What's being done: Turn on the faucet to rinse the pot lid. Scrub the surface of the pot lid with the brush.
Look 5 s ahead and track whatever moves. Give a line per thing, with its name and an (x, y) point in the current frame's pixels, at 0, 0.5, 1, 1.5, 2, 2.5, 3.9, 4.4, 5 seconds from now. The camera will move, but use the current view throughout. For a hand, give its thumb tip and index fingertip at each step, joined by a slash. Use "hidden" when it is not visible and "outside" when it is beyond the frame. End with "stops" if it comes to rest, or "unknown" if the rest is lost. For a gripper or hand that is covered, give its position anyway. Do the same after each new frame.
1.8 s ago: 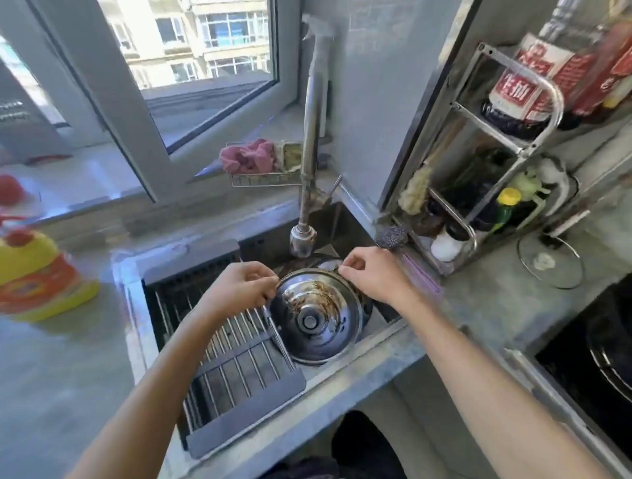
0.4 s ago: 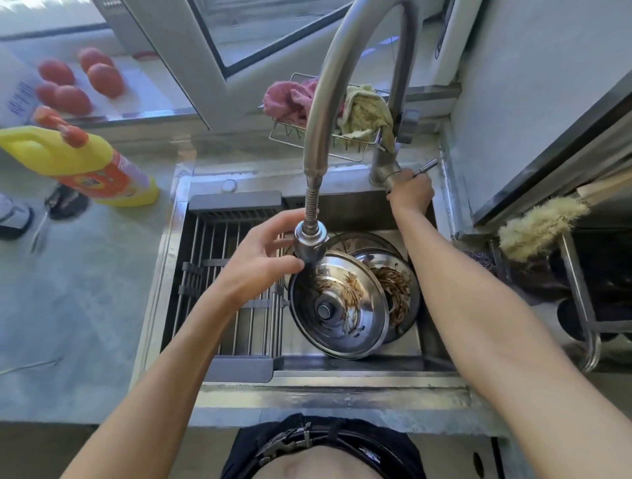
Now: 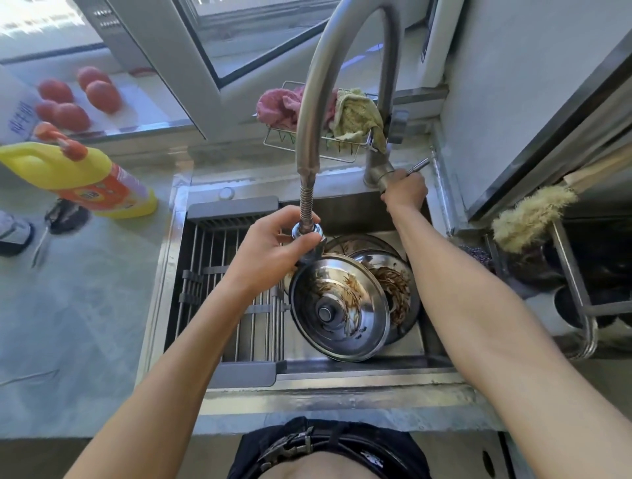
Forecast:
stainless steel pot lid with knob: (339, 308) (339, 308) (339, 308) (339, 308) (339, 308) (336, 305) (320, 301) (324, 293) (316, 287)
purple-handled steel wool brush: (477, 259) (477, 259) (477, 259) (477, 259) (465, 277) (418, 283) (405, 282) (403, 260) (361, 278)
left hand: (315, 235)/(319, 225) (315, 236)/(319, 226) (316, 235)/(320, 224) (290, 273)/(298, 264) (379, 313)/(389, 312) (327, 320)/(325, 311) (327, 300)/(315, 287) (267, 262)/(268, 267) (248, 281)/(256, 298)
right hand: (403, 170)/(396, 178) (405, 174)/(396, 179) (403, 176)/(397, 182) (409, 267)/(408, 272) (464, 306)/(477, 299) (425, 316)/(424, 322) (380, 290)/(388, 282) (386, 279)/(385, 267) (362, 291)/(367, 289)

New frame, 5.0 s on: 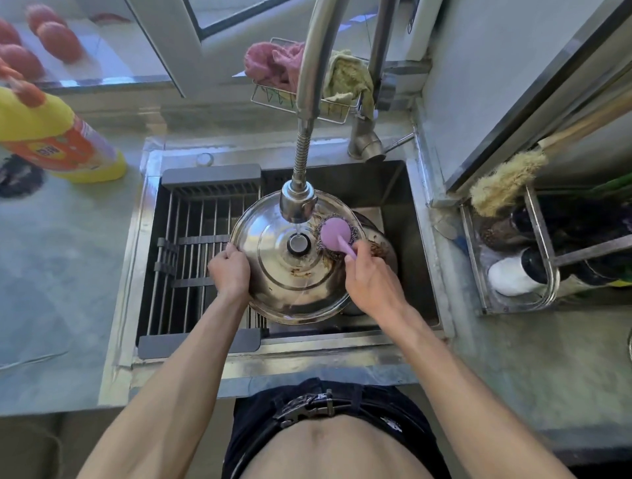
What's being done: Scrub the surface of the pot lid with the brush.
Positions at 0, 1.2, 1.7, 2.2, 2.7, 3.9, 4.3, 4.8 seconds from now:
stainless steel pot lid with knob: (298, 257) (310, 268) (315, 268) (314, 269) (306, 267) (297, 271) stops
purple-handled steel wool brush: (345, 246) (323, 235) (319, 244) (316, 251) (321, 236) (330, 251) (335, 252) (315, 250)
left hand: (230, 248)/(240, 264) (259, 240)/(268, 266) (270, 239)/(284, 236) (264, 246)/(271, 260) (262, 252)/(270, 259) (255, 259)/(265, 246) (255, 264)/(267, 253) (267, 232)/(281, 238)
right hand: (349, 254)/(353, 254) (330, 235)/(310, 216) (324, 245)/(307, 233) (318, 252)/(305, 238) (324, 231)/(311, 222) (325, 241)/(321, 251) (330, 242)/(325, 253) (319, 245)/(313, 246)

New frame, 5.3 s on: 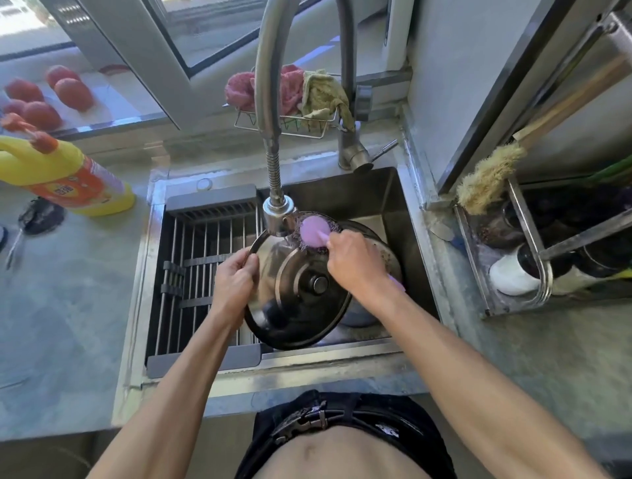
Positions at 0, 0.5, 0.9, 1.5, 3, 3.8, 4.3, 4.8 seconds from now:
stainless steel pot lid with knob: (299, 282) (316, 275) (321, 282) (314, 275) (308, 285) (313, 279) stops
purple-handled steel wool brush: (332, 243) (323, 237) (341, 248) (312, 249) (300, 271) (307, 259) (315, 240) (311, 263)
left hand: (256, 257)/(266, 265) (262, 263)/(275, 258) (276, 276)/(284, 280) (272, 273)/(279, 259) (271, 306)/(278, 297) (268, 307)/(274, 286) (272, 306)/(286, 295) (285, 284)/(291, 263)
right hand: (334, 236)/(336, 243) (324, 232)/(329, 239) (342, 244)/(343, 248) (313, 242)/(316, 244) (299, 267)/(304, 269) (309, 256)/(312, 260) (320, 239)/(321, 240) (315, 261)/(318, 264)

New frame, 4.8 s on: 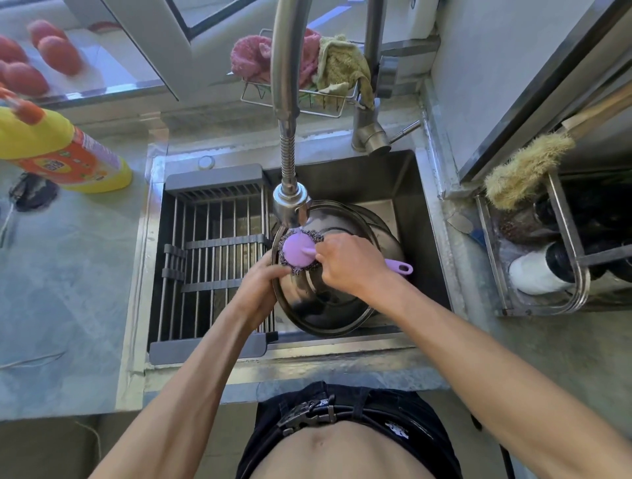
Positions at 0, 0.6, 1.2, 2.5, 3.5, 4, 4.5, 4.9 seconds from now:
stainless steel pot lid with knob: (324, 271) (328, 271) (324, 270) (326, 268) (334, 268) (333, 269) (310, 249) (297, 246)
purple-handled steel wool brush: (321, 254) (333, 237) (324, 247) (321, 247) (321, 250) (338, 232) (348, 207) (328, 267)
left hand: (293, 275)/(299, 252) (277, 289)/(296, 267) (281, 266)/(290, 262) (284, 254)/(286, 264) (287, 282)/(294, 255) (275, 252)/(284, 263) (240, 221)/(256, 250) (230, 232)/(256, 254)
right hand: (325, 252)/(328, 255) (332, 231)/(337, 240) (327, 246)/(331, 253) (326, 247)/(327, 248) (321, 248)/(328, 253) (341, 231)/(345, 235) (353, 209)/(354, 219) (333, 269)/(328, 269)

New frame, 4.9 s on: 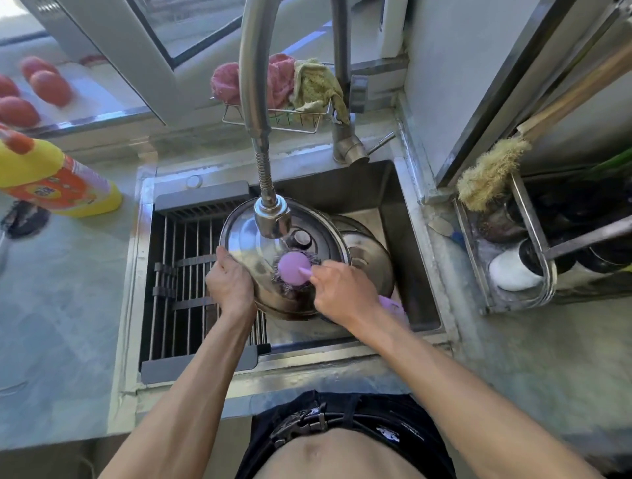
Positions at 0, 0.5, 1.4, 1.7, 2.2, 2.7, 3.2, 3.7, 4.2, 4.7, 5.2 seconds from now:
stainless steel pot lid with knob: (284, 258) (286, 258) (291, 261) (290, 264) (297, 263) (304, 275) (332, 263) (329, 252) (336, 248) (327, 248) (344, 254)
purple-handled steel wool brush: (314, 277) (337, 234) (334, 242) (337, 244) (374, 237) (394, 245) (413, 251) (411, 253) (416, 221) (383, 214) (426, 190)
left hand: (218, 247)/(245, 267) (216, 249)/(238, 272) (246, 240)/(257, 269) (243, 241)/(255, 270) (281, 227)/(271, 253) (247, 244)/(260, 257) (271, 253)/(283, 258) (273, 251)/(275, 259) (328, 277)/(317, 242) (305, 260)/(319, 231) (315, 247)/(320, 254)
right hand: (319, 277)/(315, 278) (339, 233)/(346, 244) (336, 235)/(339, 250) (336, 237)/(341, 256) (359, 220)/(359, 231) (381, 235)/(380, 240) (390, 247)/(407, 248) (386, 261)/(397, 251) (398, 234)/(402, 222) (381, 202)/(377, 216) (428, 181)/(415, 199)

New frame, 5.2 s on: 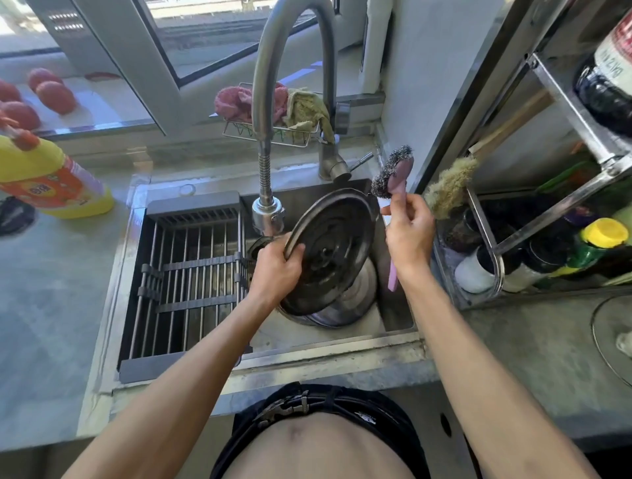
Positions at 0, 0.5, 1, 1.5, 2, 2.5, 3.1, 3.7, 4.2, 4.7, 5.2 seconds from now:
stainless steel pot lid with knob: (327, 253) (300, 260) (289, 260) (301, 259) (287, 242) (283, 238) (312, 258) (297, 260) (283, 252) (298, 257) (301, 255)
purple-handled steel wool brush: (397, 196) (330, 242) (324, 265) (325, 253) (311, 286) (329, 265) (291, 261) (330, 227) (318, 226) (294, 249) (293, 274)
left hand: (300, 245)/(305, 252) (266, 267)/(270, 261) (248, 259)/(258, 260) (262, 258)/(270, 258) (249, 252)/(257, 252) (244, 255)/(260, 254) (250, 252)/(274, 261) (261, 267)/(261, 262) (248, 262)/(250, 257) (254, 260)/(261, 261) (255, 252)/(269, 259)
right hand: (399, 188)/(389, 203) (335, 244)/(328, 239) (331, 268)/(317, 262) (331, 254)/(321, 247) (313, 285)/(316, 296) (334, 266)/(326, 263) (296, 261)/(280, 254) (333, 225)/(330, 225) (320, 225)/(316, 224) (299, 250)/(284, 245) (295, 273)/(304, 285)

